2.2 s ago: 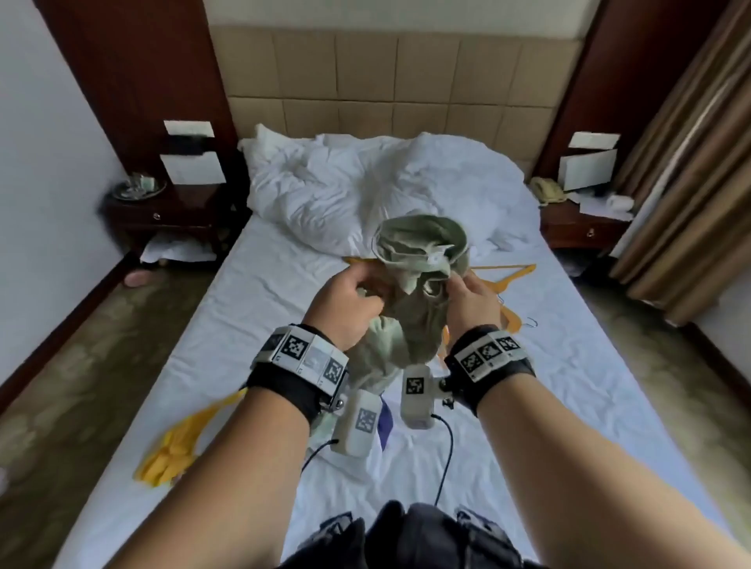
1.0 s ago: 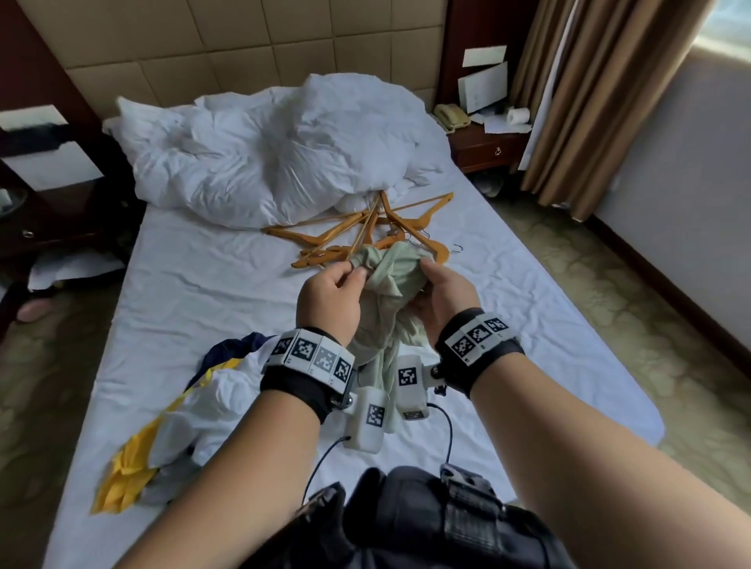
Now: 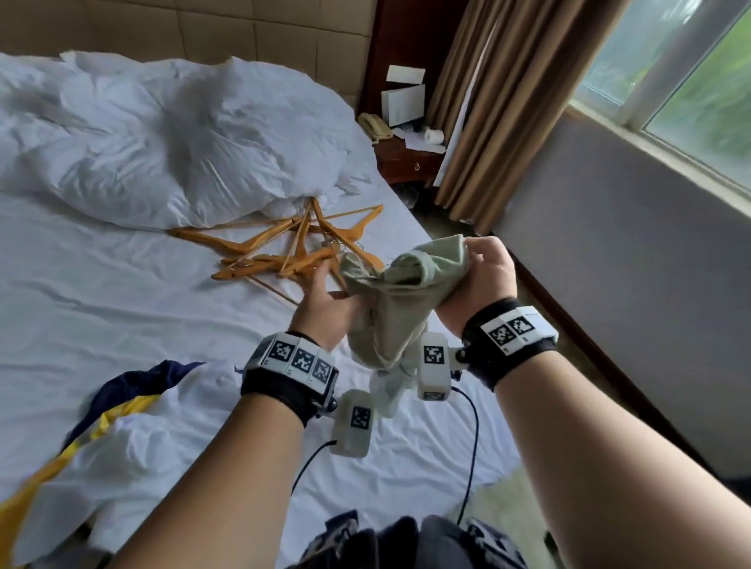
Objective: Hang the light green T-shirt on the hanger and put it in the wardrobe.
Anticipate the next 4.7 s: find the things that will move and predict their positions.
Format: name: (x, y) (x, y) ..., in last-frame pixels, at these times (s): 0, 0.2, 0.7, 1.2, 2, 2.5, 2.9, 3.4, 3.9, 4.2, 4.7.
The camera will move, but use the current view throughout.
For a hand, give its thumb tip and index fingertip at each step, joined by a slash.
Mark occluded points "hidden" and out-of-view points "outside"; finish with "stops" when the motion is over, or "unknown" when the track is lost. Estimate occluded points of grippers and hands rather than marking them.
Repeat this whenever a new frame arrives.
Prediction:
light green T-shirt: (399, 307) (416, 315) (417, 350) (412, 368) (386, 404) (370, 380) (324, 372) (309, 365) (356, 404) (401, 403) (475, 373)
left hand: (379, 290)/(342, 254) (401, 306)/(401, 292) (382, 306)/(411, 306) (360, 333)/(390, 323) (347, 374)/(331, 354) (244, 309)/(252, 323) (189, 209)/(225, 210) (142, 211)/(167, 217) (249, 281)/(235, 307) (337, 300)/(310, 311) (417, 292)/(410, 313)
right hand: (458, 243)/(439, 248) (470, 227)/(453, 247) (424, 330)/(425, 338) (387, 354)/(366, 343) (380, 324)/(386, 336) (413, 234)/(414, 231) (395, 231)/(395, 241) (428, 198)/(422, 207) (457, 270)/(475, 290) (484, 281)/(495, 296) (531, 288)/(554, 304)

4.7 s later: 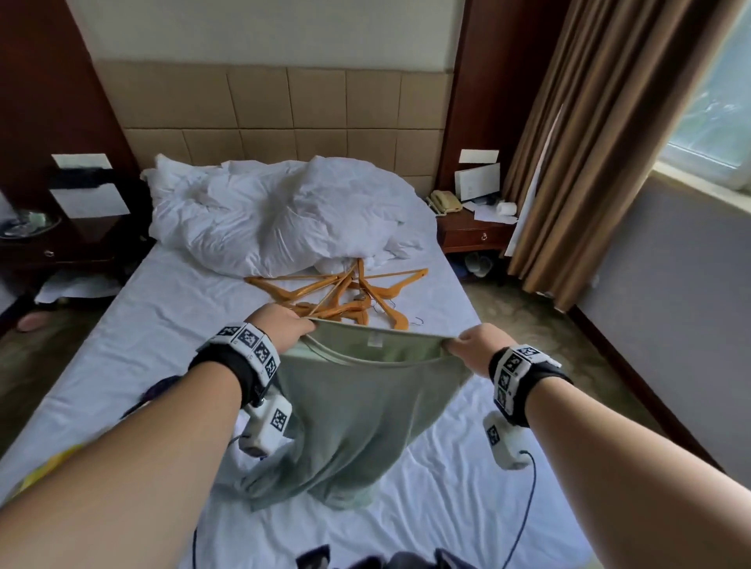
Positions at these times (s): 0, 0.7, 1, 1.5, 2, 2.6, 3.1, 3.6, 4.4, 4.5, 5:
light green T-shirt: (358, 411) (355, 415) (350, 401) (311, 382) (312, 380) (370, 372) (377, 372) (372, 370) (384, 357) (384, 356) (376, 369)
wooden hanger with metal clips: (393, 316) (393, 316) (393, 316) (393, 316) (393, 316) (393, 316) (393, 316) (396, 312) (378, 289) (373, 290) (358, 292)
left hand: (312, 325)/(301, 340) (299, 357)/(289, 369) (304, 340)/(304, 350) (260, 316)/(256, 326) (277, 324)/(269, 338) (346, 335)/(335, 339) (351, 339)/(346, 346) (344, 347)/(339, 355) (370, 323)/(375, 322) (372, 324)/(373, 325) (367, 328)/(357, 347)
right hand: (449, 341)/(468, 361) (404, 356)/(420, 372) (396, 338)/(413, 352) (369, 314)/(379, 318) (364, 325)/(370, 319) (404, 340)/(409, 345) (391, 338)/(395, 343) (382, 333)/(386, 342) (379, 321)/(383, 323) (377, 323)/(380, 325) (362, 324)/(369, 327)

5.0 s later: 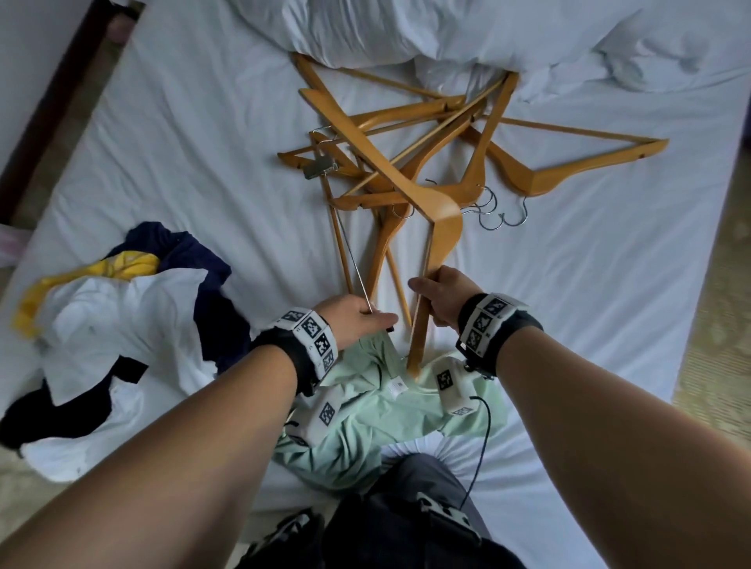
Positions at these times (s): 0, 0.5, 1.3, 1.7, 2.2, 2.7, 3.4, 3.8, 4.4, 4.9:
light green T-shirt: (373, 413) (369, 409) (369, 422) (282, 491) outside outside hidden hidden hidden hidden
wooden hanger with metal clips: (432, 209) (440, 203) (495, 172) (497, 177) hidden hidden hidden hidden hidden hidden
left hand: (402, 313)/(376, 328) (399, 313)/(368, 329) (367, 338)/(372, 327) (269, 384)/(278, 372) outside unknown
right hand: (411, 280)/(420, 292) (416, 271)/(426, 283) (453, 245)/(457, 255) (420, 280)/(421, 302) outside unknown

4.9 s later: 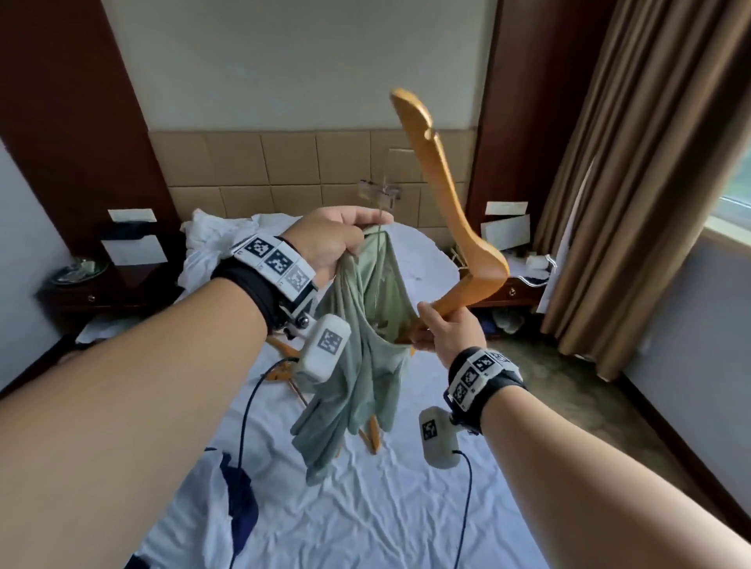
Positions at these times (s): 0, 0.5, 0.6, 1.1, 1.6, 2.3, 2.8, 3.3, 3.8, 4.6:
light green T-shirt: (358, 352) (412, 371) (412, 372) (371, 385) (346, 369) (366, 414) (369, 424) (364, 425) (353, 405) (338, 429)
wooden hanger with metal clips: (479, 260) (467, 262) (470, 256) (441, 244) (409, 244) (392, 269) (360, 264) (345, 253) (297, 261) (271, 278)
left hand: (350, 258)/(385, 234) (333, 283)/(367, 257) (321, 286)/(350, 264) (270, 271)/(258, 290) (223, 273)/(236, 270) (277, 281)/(278, 289) (352, 290)/(332, 297) (337, 268)/(328, 268) (292, 279)/(280, 280) (265, 295)/(257, 290)
right hand: (418, 305)/(422, 316) (457, 315)/(470, 327) (466, 310)/(477, 319) (455, 300)/(466, 304) (432, 300)/(438, 300) (440, 310)/(443, 307) (418, 298)/(425, 296) (412, 270)/(405, 274) (463, 260)/(444, 248) (472, 300)/(462, 294)

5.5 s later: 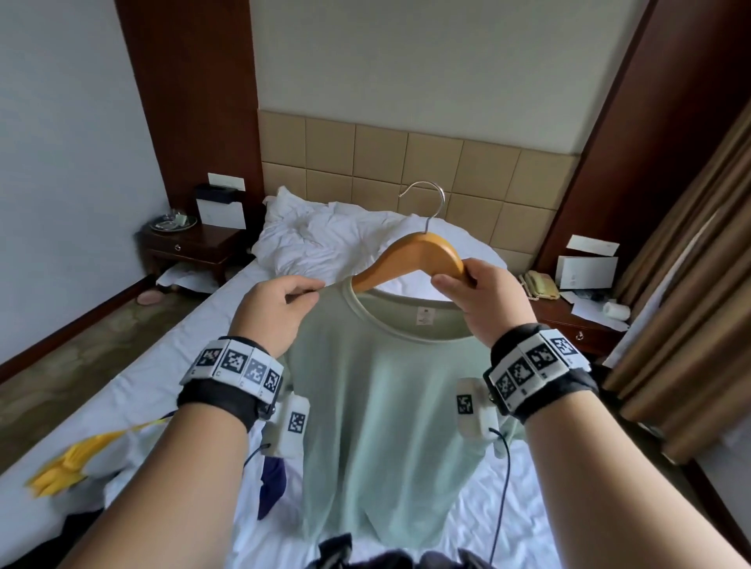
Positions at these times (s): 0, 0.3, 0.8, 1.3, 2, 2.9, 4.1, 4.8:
light green T-shirt: (387, 417) (393, 404) (388, 389) (387, 397) (360, 409) (337, 362) outside outside
wooden hanger with metal clips: (420, 253) (421, 244) (438, 227) (437, 230) (432, 218) (367, 73) hidden hidden
left hand: (314, 293)/(323, 284) (301, 284)/(308, 285) (319, 273)/(316, 253) (347, 266)/(336, 247) (357, 263)/(334, 253) (288, 149)/(241, 176) unknown
right hand: (436, 275)/(454, 293) (445, 259)/(459, 280) (453, 251)/(474, 266) (451, 257)/(471, 275) (452, 244)/(475, 262) (447, 178)/(467, 180) outside outside

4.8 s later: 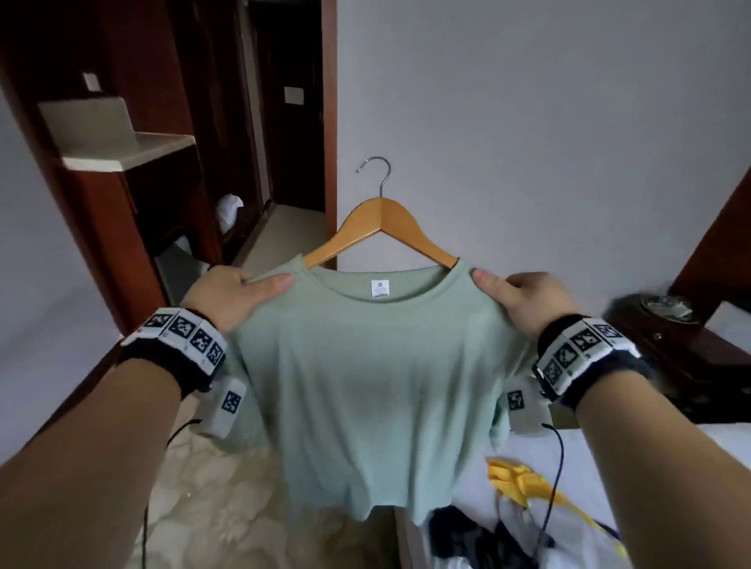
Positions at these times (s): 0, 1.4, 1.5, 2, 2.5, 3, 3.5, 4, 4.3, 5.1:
light green T-shirt: (370, 387) (245, 288) (248, 281) (244, 233) (226, 217) (234, 202) (241, 177) (236, 136) (236, 112) (241, 103)
wooden hanger with metal clips: (380, 219) (241, 229) (244, 225) (233, 190) (218, 181) (233, 175) (234, 148) (233, 97) (229, 68) (232, 64)
left hand: (291, 275)/(268, 306) (197, 254)/(179, 280) (202, 249)/(185, 272) (204, 207)/(197, 222) (194, 195)/(185, 210) (208, 183)/(200, 196) (216, 155)/(206, 166) (216, 108)/(210, 117) (213, 79)/(206, 89) (218, 74)/(208, 80)
right hand: (475, 271)/(500, 313) (290, 239)/(309, 259) (290, 235)/(308, 253) (269, 197)/(285, 214) (250, 184)/(266, 198) (257, 179)/(272, 194) (258, 155)/(270, 167) (254, 110)/(262, 119) (251, 80)/(260, 90) (251, 77)/(258, 85)

